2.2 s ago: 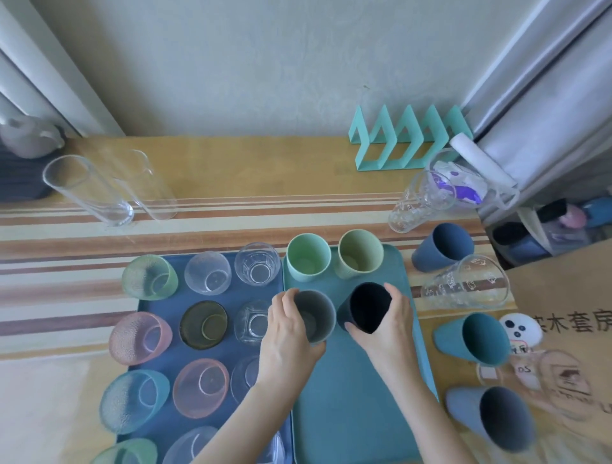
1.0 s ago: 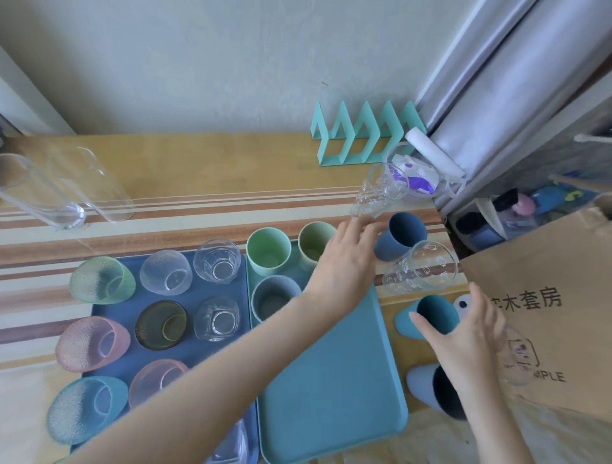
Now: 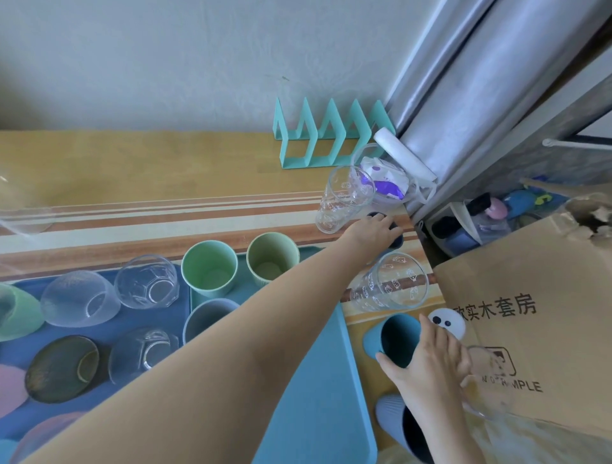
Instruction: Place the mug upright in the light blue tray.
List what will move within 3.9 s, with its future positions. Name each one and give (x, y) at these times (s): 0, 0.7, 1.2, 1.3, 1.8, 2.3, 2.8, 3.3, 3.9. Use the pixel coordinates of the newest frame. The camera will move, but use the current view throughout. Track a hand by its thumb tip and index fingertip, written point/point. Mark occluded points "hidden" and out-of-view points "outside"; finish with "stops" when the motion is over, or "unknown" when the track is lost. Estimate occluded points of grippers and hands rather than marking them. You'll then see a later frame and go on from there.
light gray mug: (207, 319) (207, 319) (207, 319) (207, 319) (207, 319) (207, 319) (207, 319) (207, 319) (218, 332)
dark blue mug: (392, 237) (392, 229) (284, 332) (263, 378) (235, 456) (227, 403) (226, 413) (225, 413) (219, 422)
teal mug: (394, 340) (397, 336) (383, 381) (352, 387) (307, 402) (295, 392) (294, 396) stops
left hand: (376, 243)/(399, 221) (366, 233)/(407, 204) (283, 381)/(300, 297) (267, 418)/(279, 334) outside/(235, 415) (237, 452)/(213, 370) (237, 448)/(204, 381) (247, 454)/(206, 379) (240, 357)/(207, 299)
right hand: (376, 360)/(422, 322) (379, 359)/(418, 316) (356, 411)/(411, 338) (326, 417)/(371, 342) (284, 422)/(320, 356) (269, 417)/(309, 355) (271, 426)/(306, 356) (275, 429)/(302, 356) (259, 344)/(299, 279)

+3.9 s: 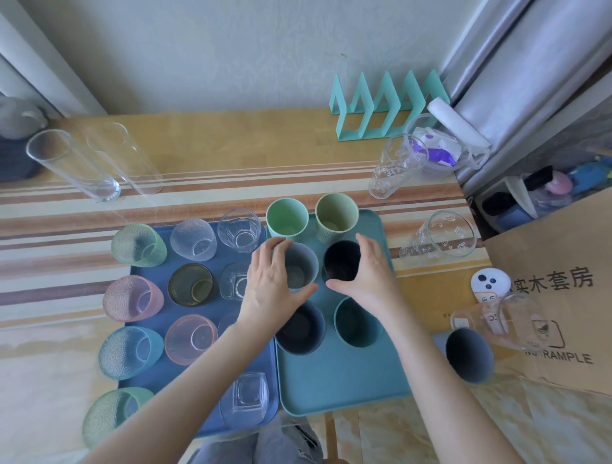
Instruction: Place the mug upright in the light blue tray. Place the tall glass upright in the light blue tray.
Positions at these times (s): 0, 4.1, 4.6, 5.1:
gray-blue ribbed mug: (466, 354) (304, 391) (305, 383) (324, 404)
tall thick-rimmed clear glass: (74, 166) (234, 174) (467, 422) (395, 400)
left hand: (314, 285)/(289, 241) (258, 202)/(253, 94) (438, 417)/(480, 346) (349, 434)/(355, 370)
right hand: (327, 278)/(359, 230) (270, 413)/(334, 349) unknown

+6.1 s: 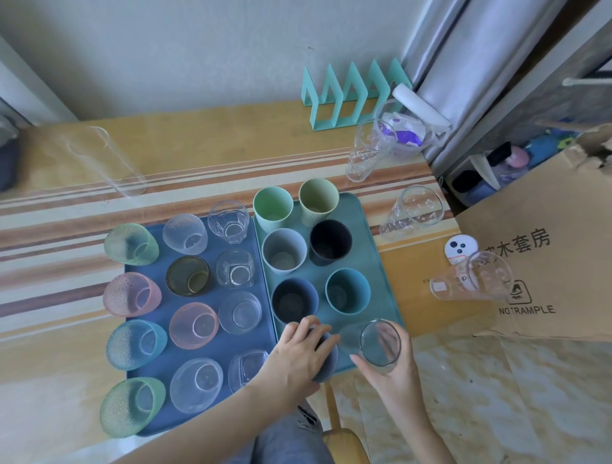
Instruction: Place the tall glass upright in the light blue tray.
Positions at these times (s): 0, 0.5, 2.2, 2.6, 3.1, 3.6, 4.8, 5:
tall thin clear glass: (106, 162) (106, 162) (175, 36) (446, 184) (430, 327) (422, 337) stops
wide patterned clear glass: (413, 210) (413, 210) (413, 210) (413, 210) (413, 210) (413, 210) (415, 262) (409, 271)
left hand: (313, 404)/(333, 350) (311, 401)/(335, 350) (207, 68)/outside (440, 213)/(459, 145) (389, 204)/(401, 181) (380, 210)/(396, 178) (397, 284)/(435, 239) (389, 292)/(427, 252)
right hand: (352, 355)/(376, 322) (348, 356)/(375, 322) (412, 244)/(431, 200) (401, 222)/(452, 156) (414, 346)/(432, 309) (398, 360)/(422, 318) (400, 353)/(422, 315) (401, 353)/(422, 316)

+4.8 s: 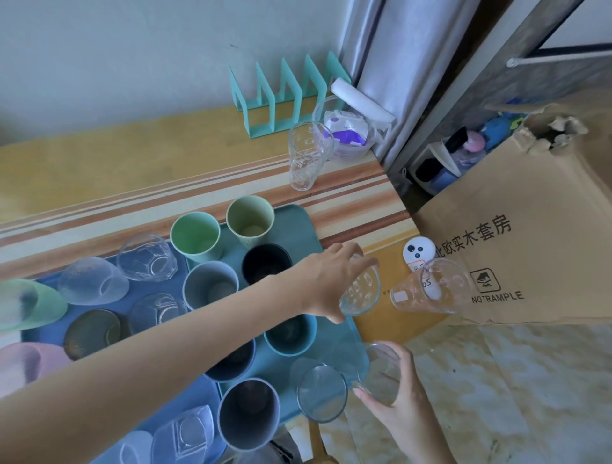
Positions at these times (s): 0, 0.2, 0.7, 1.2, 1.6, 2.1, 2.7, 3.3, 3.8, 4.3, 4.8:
wide patterned clear glass: (357, 290) (352, 299) (349, 301) (357, 304) (359, 310) (345, 304) stops
left hand: (342, 313)/(380, 256) (336, 322)/(374, 270) (349, 342)/(368, 270) (358, 330)/(372, 272) (362, 336)/(376, 275) (341, 279)/(348, 256) (304, 350)/(332, 280) (256, 292)/(256, 273) (251, 296)/(252, 292) (255, 296)/(254, 292) (293, 170)/(285, 125)
right hand: (355, 394)/(376, 344) (355, 393)/(376, 345) (353, 392)/(375, 342) (354, 391)/(376, 342) (354, 392)/(377, 343) (353, 397)/(378, 340) (435, 339)/(434, 292) (351, 304)/(349, 288) (286, 290)/(291, 286) (284, 291)/(290, 286) (436, 263)/(472, 230)

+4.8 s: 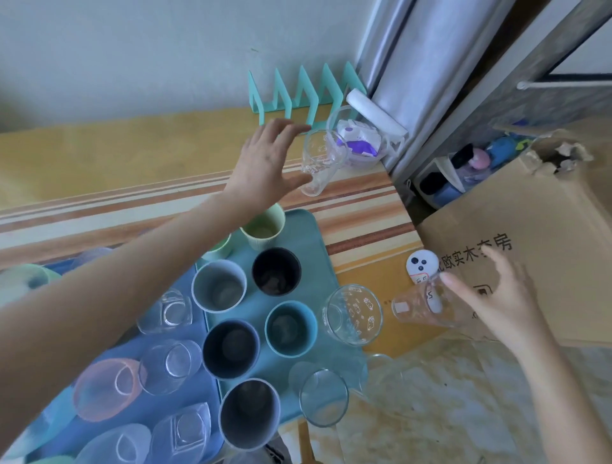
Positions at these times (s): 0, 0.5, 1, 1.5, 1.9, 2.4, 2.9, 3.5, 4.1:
tall patterned clear glass: (322, 163) (324, 162) (327, 157) (327, 181) (322, 205) (316, 205) stops
pink-tinted tall glass: (432, 301) (432, 295) (443, 287) (363, 235) (334, 251) (325, 247) stops
left hand: (310, 176)/(305, 132) (333, 181)/(321, 123) (338, 170)/(326, 120) (329, 206)/(332, 144) (325, 230)/(328, 172) (320, 231)/(322, 175) (315, 229)/(322, 165) (319, 219)/(321, 167) (319, 219)/(324, 170)
right hand: (443, 277)/(479, 247) (416, 307)/(457, 269) (427, 302)/(465, 261) (342, 254)/(373, 206) (314, 270)/(347, 225) (303, 265)/(338, 219) stops

